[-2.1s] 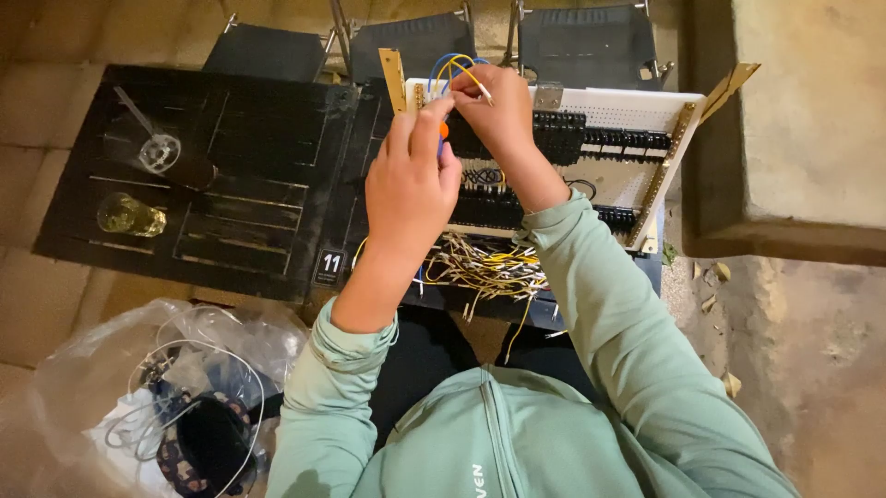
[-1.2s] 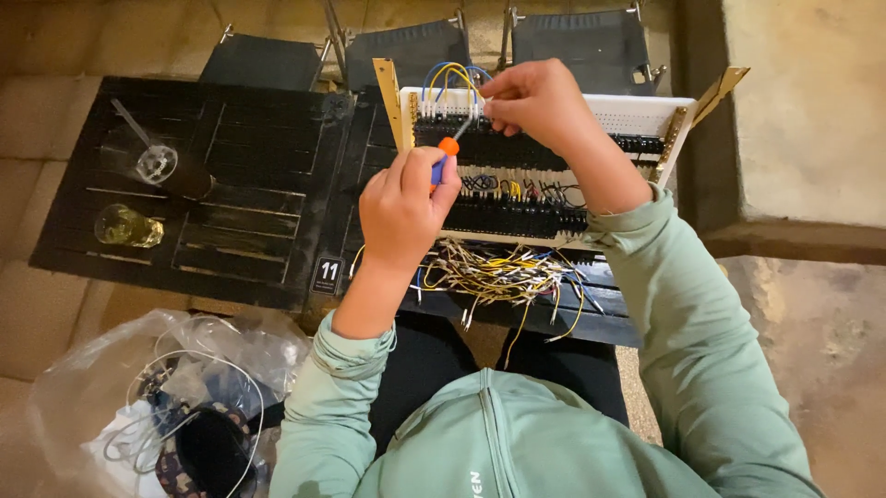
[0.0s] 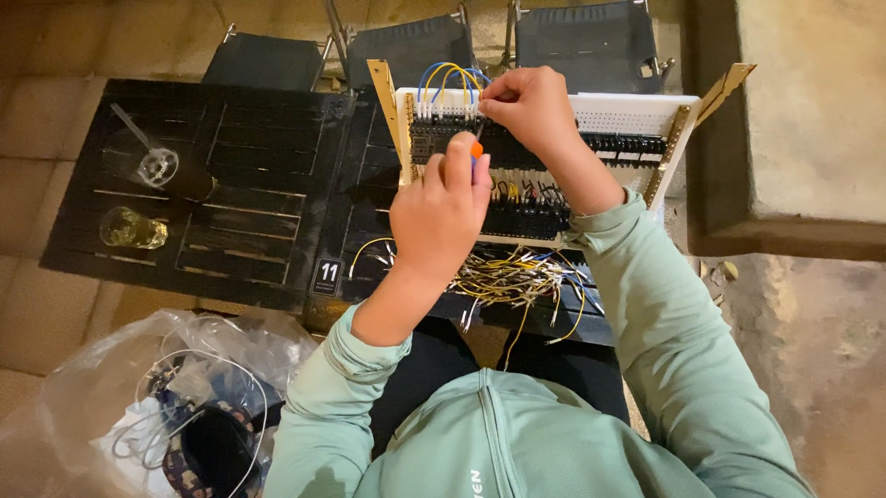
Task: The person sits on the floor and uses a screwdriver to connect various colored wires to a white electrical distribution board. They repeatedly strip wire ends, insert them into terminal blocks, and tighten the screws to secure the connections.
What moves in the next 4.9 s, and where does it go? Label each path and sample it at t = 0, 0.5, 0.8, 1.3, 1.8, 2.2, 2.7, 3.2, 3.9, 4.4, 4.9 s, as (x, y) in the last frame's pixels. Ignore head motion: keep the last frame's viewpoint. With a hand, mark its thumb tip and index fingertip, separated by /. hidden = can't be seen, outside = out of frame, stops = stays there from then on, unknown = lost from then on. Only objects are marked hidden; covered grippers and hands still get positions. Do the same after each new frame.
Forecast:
left hand: (484, 158)/(468, 143) (479, 170)/(469, 128) (482, 188)/(457, 118) (487, 169)/(473, 128) (475, 177)/(458, 123) (486, 171)/(451, 124) (483, 163)/(451, 119) (473, 185)/(496, 139) (482, 160)/(464, 127) (472, 179)/(499, 145) (473, 173)/(498, 133)

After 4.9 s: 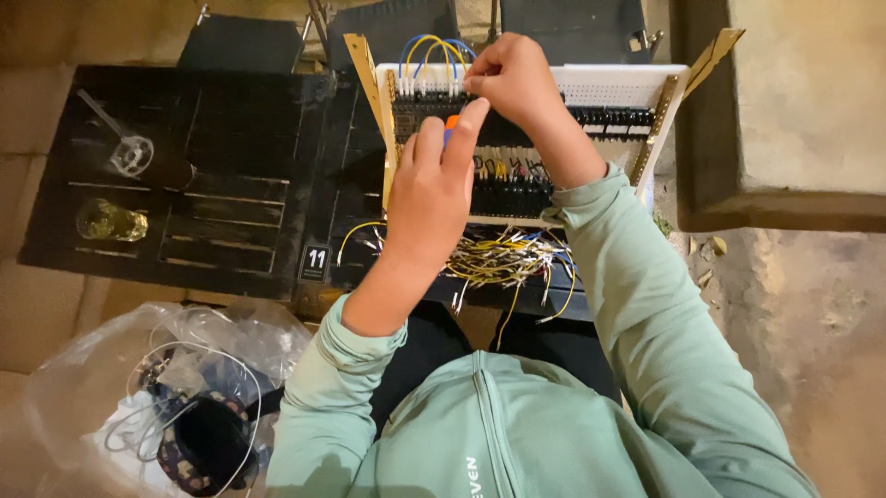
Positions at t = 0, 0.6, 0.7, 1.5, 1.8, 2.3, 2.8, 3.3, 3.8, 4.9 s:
orange and blue screwdriver: (450, 130) (464, 128) (466, 129) hidden hidden hidden (431, 238) (426, 250) (429, 259) (438, 242)
short yellow wire with white ends: hidden hidden hidden hidden hidden (473, 230) (471, 215) (470, 216) (466, 213) (473, 198)
left hand: (457, 149)/(480, 106) (495, 155)/(483, 133) (493, 151)/(475, 134) (387, 218)/(395, 190) (446, 242)/(447, 225) (446, 235)/(439, 230) (437, 226)/(435, 225) (444, 229)/(440, 233) (447, 234)/(444, 240) (456, 216)/(454, 221)
right hand: (461, 78)/(470, 84) (475, 224)/(480, 226) (479, 262)/(483, 260) (468, 257)/(474, 256) (469, 241)/(465, 231) (472, 229)/(467, 231) (494, 222)/(487, 210) (492, 223)/(490, 215) (484, 232)/(478, 223) (486, 229)/(483, 221)

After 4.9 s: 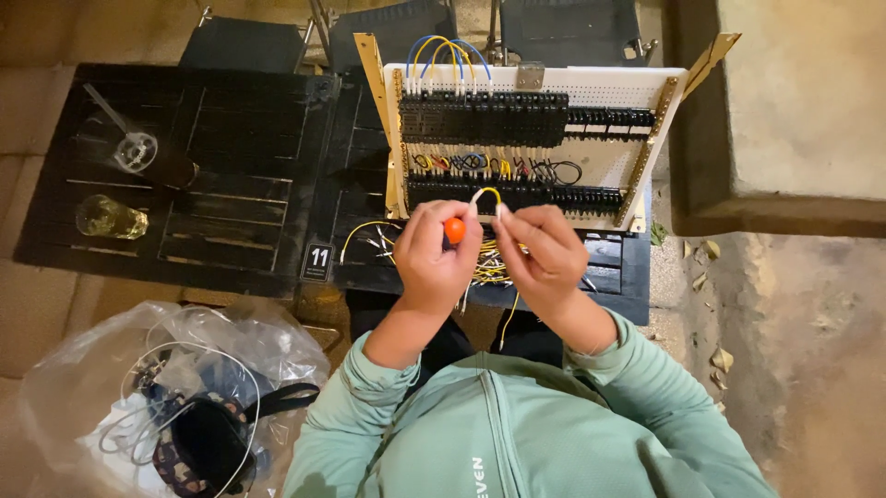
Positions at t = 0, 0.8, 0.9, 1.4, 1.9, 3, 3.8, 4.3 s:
orange and blue screwdriver: (453, 232) (438, 228) (442, 226) (429, 204) (417, 209) (426, 209) (433, 220) (362, 167)
short yellow wire with white ends: (487, 190) (480, 180) (481, 180) (472, 161) (489, 157) (490, 175) (484, 175) (459, 83)
left hand: (471, 207)/(469, 212) (456, 203)/(453, 209) (460, 200)/(458, 207) (459, 183)/(453, 189) (445, 188)/(449, 185) (462, 199)/(456, 195) (462, 196)/(458, 197) (376, 165)/(367, 137)
right hand: (499, 220)/(497, 212) (513, 184)/(512, 160) (495, 189)/(491, 169) (483, 178)/(477, 159) (497, 171)/(494, 153) (498, 186)/(497, 169) (480, 191)/(482, 179) (455, 87)/(461, 96)

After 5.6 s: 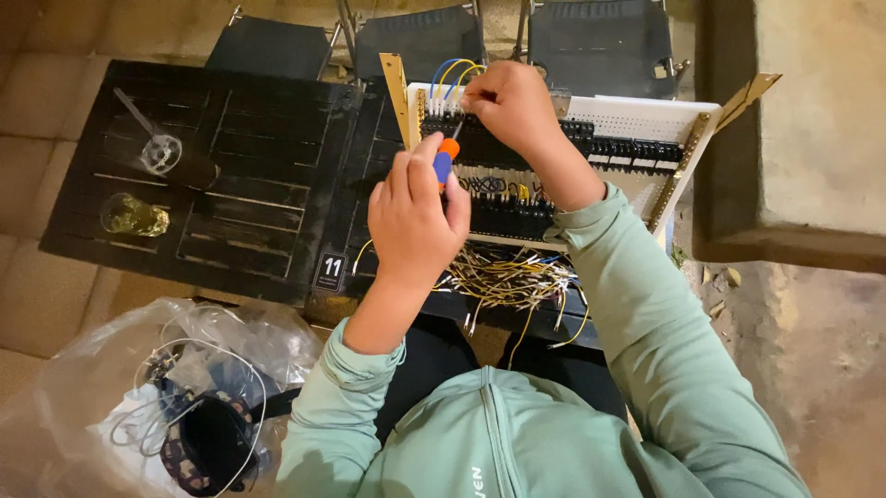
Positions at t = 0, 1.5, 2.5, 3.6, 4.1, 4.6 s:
orange and blue screwdriver: (444, 159) (442, 161) hidden (443, 161) (461, 162) (457, 173)
left hand: (449, 175)/(439, 139) (464, 163)/(429, 121) (464, 173)/(458, 115) (452, 172)/(437, 158) (459, 174)/(463, 151) (468, 182)/(452, 153)
right hand: (465, 99)/(469, 107) (473, 105)/(473, 116) (480, 106)/(496, 110) (470, 108)/(483, 90) (472, 103)/(482, 107) (478, 107)/(462, 88)

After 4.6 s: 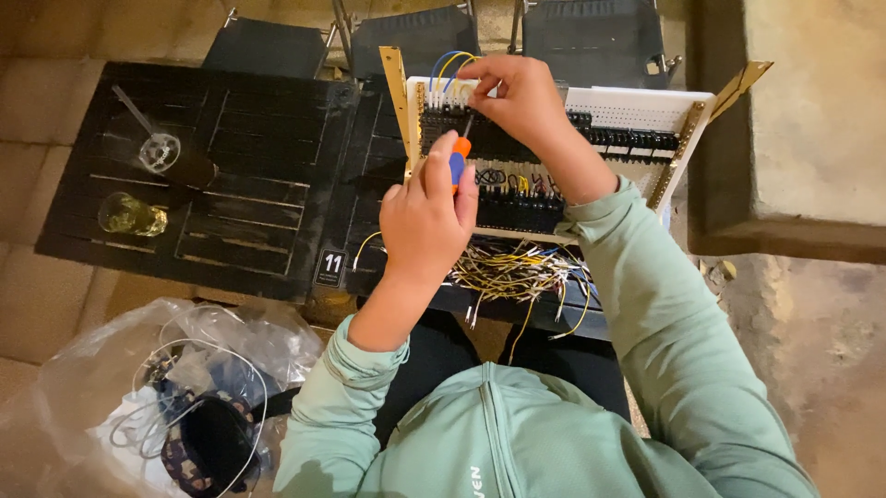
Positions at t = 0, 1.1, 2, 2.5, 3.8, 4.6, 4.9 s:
orange and blue screwdriver: (458, 158) (458, 154) (458, 143) (466, 140) (396, 238) (375, 278) (362, 282)
blue wire with white ends: hidden hidden hidden hidden hidden (413, 258) (391, 232)
left hand: (469, 167)/(454, 138) (472, 170)/(452, 120) (466, 151)/(453, 120) (461, 157)/(478, 116) (414, 232)/(403, 218) (388, 257)/(385, 261) (376, 256)/(374, 258)
right hand: (476, 97)/(460, 78) (467, 81)/(461, 80) (477, 81)/(469, 68) (497, 63)/(483, 54) (476, 277)/(480, 270) (485, 299)/(483, 292) (482, 293)/(479, 286)

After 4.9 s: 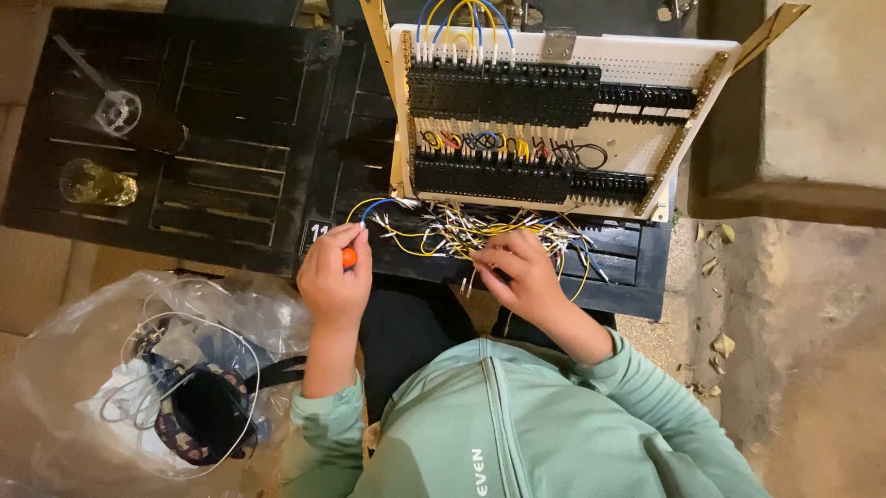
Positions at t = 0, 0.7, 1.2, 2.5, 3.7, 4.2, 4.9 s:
orange and blue screwdriver: (347, 257) (369, 227) (425, 264) (456, 293) (427, 270) (425, 234) (451, 230)
blue wire with white ends: (378, 202) (436, 197) (482, 190) (518, 195) (529, 168) (531, 169) (542, 166)
left hand: (362, 228)/(360, 231) (399, 199)/(398, 198) (454, 239)/(450, 249) (497, 262)/(488, 268) (475, 246)/(461, 224) (462, 202)/(458, 197) (486, 207)/(486, 207)
right hand: (477, 266)/(473, 259) (464, 216)/(456, 213) (513, 218)/(503, 190) (529, 235)/(538, 226) (546, 223)/(555, 214) (546, 226)/(557, 216) (498, 204)/(492, 182)

